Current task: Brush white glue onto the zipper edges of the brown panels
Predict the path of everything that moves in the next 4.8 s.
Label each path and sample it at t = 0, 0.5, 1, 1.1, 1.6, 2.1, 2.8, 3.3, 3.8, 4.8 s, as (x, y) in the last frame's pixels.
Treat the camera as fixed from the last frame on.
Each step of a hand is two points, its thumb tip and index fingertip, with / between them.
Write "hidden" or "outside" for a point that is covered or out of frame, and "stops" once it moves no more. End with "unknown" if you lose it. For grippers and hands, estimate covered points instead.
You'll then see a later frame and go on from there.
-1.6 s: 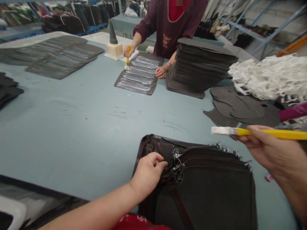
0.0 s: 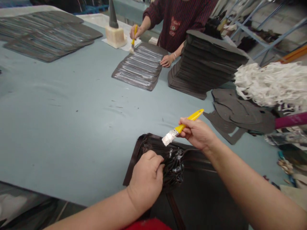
yellow-handled glue brush: (183, 126) (188, 140) (187, 142) (194, 139) (165, 135) (164, 134) (158, 132) (160, 132) (151, 129) (159, 127)
stack of brown zippered panels: (189, 187) (183, 190) (182, 192) (182, 191) (181, 188) (181, 187) (180, 186) (177, 186) stops
left hand: (160, 165)/(165, 166) (168, 186)/(174, 177) (166, 184)/(173, 176) (163, 182)/(172, 176) (156, 167)/(158, 173) (152, 168)/(148, 159) (152, 172)/(158, 168) (151, 172)/(157, 169) (147, 169)/(152, 165) (148, 171)/(151, 167)
right hand: (179, 119)/(180, 125) (181, 131)/(185, 139) (178, 137)/(184, 144) (183, 135)/(188, 142) (160, 136)/(162, 137) (161, 136)/(161, 135) (154, 128)/(157, 132) (155, 127)/(158, 132) (148, 129)/(150, 130) (159, 124)/(159, 128)

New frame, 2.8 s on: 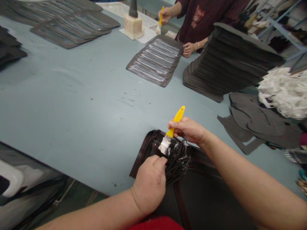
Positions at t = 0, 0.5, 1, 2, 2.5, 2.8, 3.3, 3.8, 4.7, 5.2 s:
yellow-handled glue brush: (173, 128) (175, 129) (165, 124) (174, 124) (174, 120) (170, 124) (176, 121) (172, 128) (176, 120) (175, 128)
stack of brown zippered panels: (191, 187) (189, 186) (188, 185) (187, 185) (187, 183) (186, 181) (187, 180) (184, 179) stops
left hand: (162, 167)/(169, 165) (161, 167)/(167, 165) (156, 163)/(161, 161) (158, 166)/(161, 162) (158, 164)/(163, 163) (157, 158)/(156, 151) (156, 157)/(157, 151) (159, 161)/(165, 157) (157, 165)/(164, 158) (161, 174)/(172, 166)
right hand: (169, 124)/(171, 128) (171, 123)/(173, 128) (163, 124)/(163, 126) (176, 120)/(174, 124) (178, 119)/(176, 122) (169, 124)/(169, 124) (175, 121)/(174, 122) (175, 126)/(173, 128) (180, 118)/(178, 119) (179, 127)/(178, 130)

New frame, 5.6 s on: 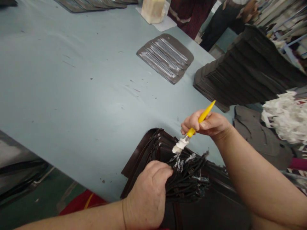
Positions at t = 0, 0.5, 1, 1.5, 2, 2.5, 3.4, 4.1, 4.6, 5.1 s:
yellow-handled glue brush: (194, 128) (182, 129) (178, 132) (178, 132) (189, 134) (181, 123) (185, 122) (180, 130) (185, 127) (172, 124)
stack of brown zippered panels: (188, 195) (188, 192) (187, 194) (188, 196) (187, 195) (186, 192) (185, 188) (185, 187) (184, 186) (183, 185)
left hand: (163, 185)/(176, 176) (161, 171)/(168, 163) (158, 172)/(166, 162) (162, 174)/(170, 167) (157, 168)/(161, 162) (156, 156)/(153, 147) (157, 158)/(162, 150) (160, 161)/(168, 158) (160, 160)/(167, 158) (154, 158)/(162, 153)
right hand: (201, 128)/(196, 133) (187, 129)/(182, 131) (179, 134)/(175, 132) (184, 135)/(180, 134) (196, 133)/(190, 135) (180, 128)/(177, 126) (189, 122)/(185, 122) (188, 132)/(183, 133) (194, 129)/(189, 131) (174, 126)/(171, 124)

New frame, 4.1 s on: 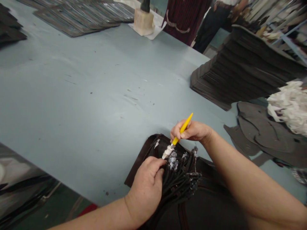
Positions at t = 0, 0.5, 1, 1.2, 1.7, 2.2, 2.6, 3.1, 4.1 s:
yellow-handled glue brush: (178, 135) (182, 132) (170, 129) (176, 125) (186, 120) (191, 125) (192, 125) (188, 117) (192, 117)
stack of brown zippered panels: (188, 195) (187, 195) (187, 193) (187, 194) (187, 194) (187, 192) (186, 193) (185, 188) (185, 186)
left hand: (161, 169)/(169, 165) (161, 167)/(168, 165) (156, 165)/(163, 160) (155, 165)/(162, 158) (155, 165)/(158, 153) (156, 166)/(163, 159) (156, 160)/(161, 156) (152, 149)/(157, 146) (155, 141)/(159, 141)
right hand: (185, 137)/(182, 138) (191, 134)/(187, 136) (172, 131)/(169, 130) (176, 127)/(173, 125) (186, 122)/(183, 121) (191, 117)/(192, 128) (195, 116)/(191, 128) (200, 108)/(188, 116) (195, 111)/(192, 114)

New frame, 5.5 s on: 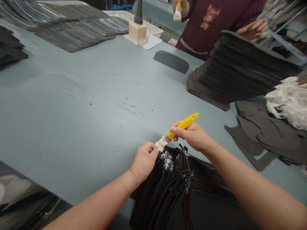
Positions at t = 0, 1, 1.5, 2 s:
yellow-handled glue brush: (177, 131) (177, 132) (206, 124) outside
stack of brown zippered panels: (191, 195) (192, 198) (194, 207) outside
left hand: (160, 149)/(158, 153) (161, 150)/(159, 154) (161, 149)/(162, 154) (171, 214)/(169, 168)
right hand: (173, 128)/(173, 131) (178, 128)/(175, 132) (207, 121)/(202, 123) outside

